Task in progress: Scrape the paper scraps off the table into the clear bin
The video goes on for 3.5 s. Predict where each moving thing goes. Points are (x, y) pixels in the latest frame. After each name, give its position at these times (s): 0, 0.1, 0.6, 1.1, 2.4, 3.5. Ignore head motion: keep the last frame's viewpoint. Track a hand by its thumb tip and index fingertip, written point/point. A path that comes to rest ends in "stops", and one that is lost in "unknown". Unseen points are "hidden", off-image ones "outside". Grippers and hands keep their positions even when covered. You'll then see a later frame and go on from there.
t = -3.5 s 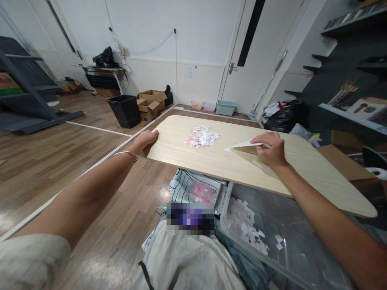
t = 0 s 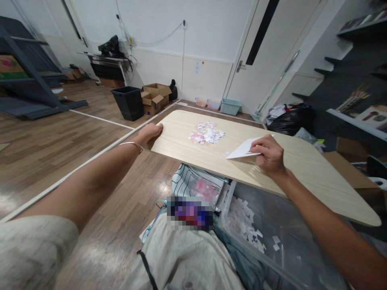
white slotted plastic scraper: (246, 149) (247, 149) (250, 148) (266, 168) (250, 186) (267, 168)
right hand: (253, 150)/(248, 155) (253, 150)/(248, 154) (256, 138)/(254, 140) (255, 146)/(248, 142) (236, 162)/(231, 155) (281, 169)/(264, 172)

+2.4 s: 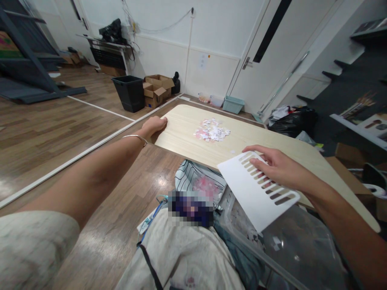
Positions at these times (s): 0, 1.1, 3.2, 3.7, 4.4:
white slotted plastic scraper: (257, 188) (275, 170) (267, 158) (265, 162) (267, 162)
right hand: (244, 162)/(237, 155) (290, 173)/(271, 174) (259, 138)/(260, 148) (253, 139)/(260, 149) (253, 139)/(262, 150)

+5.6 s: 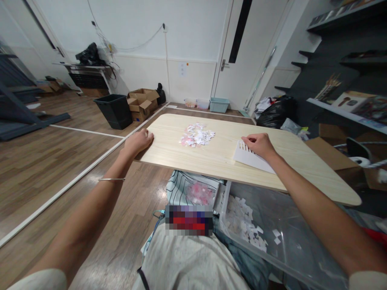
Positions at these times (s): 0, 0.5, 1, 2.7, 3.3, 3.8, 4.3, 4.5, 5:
left hand: (151, 133)/(147, 135) (160, 136)/(146, 134) unknown

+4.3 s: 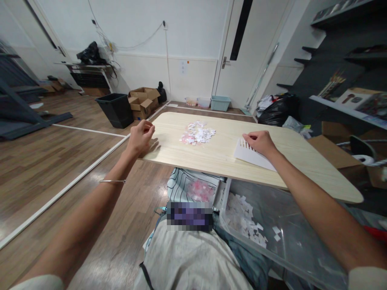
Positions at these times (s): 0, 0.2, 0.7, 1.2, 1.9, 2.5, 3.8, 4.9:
white slotted plastic scraper: (254, 155) (254, 154) (253, 155) (253, 154) (254, 154) (254, 154) (226, 126) (249, 145)
bunch of paper scraps: (202, 133) (202, 133) (202, 133) (202, 133) (202, 133) (202, 133) (202, 133) (225, 144)
left hand: (153, 127)/(150, 128) (152, 125)/(146, 128) (158, 132)/(151, 136) (160, 133)/(153, 140) (162, 134)/(161, 132) (156, 136)/(150, 142) (166, 138)/(167, 133) (168, 138)/(167, 134)
right hand: (237, 134)/(248, 143) (239, 134)/(248, 143) (236, 133)/(246, 142) (237, 133)/(247, 143) (239, 134)/(249, 143) (237, 134)/(249, 144) (212, 112)/(220, 115) (242, 129)/(244, 139)

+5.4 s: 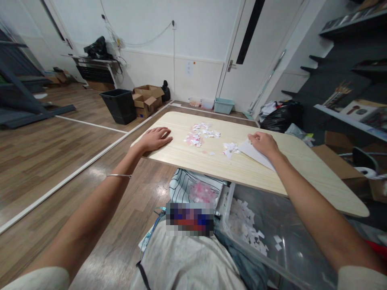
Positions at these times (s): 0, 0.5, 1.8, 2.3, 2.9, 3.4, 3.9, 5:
right hand: (247, 136)/(249, 142) (249, 136)/(251, 141) (239, 139)/(247, 140) stops

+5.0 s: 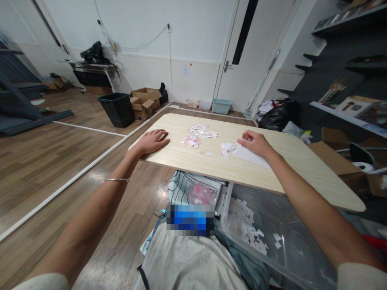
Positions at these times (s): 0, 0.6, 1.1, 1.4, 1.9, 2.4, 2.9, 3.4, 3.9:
right hand: (234, 140)/(243, 140) (234, 140)/(242, 141) (234, 140)/(242, 141) (233, 140)/(241, 140) (234, 140)/(241, 143) (234, 137)/(242, 142) (232, 150)/(241, 138) (237, 156)/(244, 152) unknown

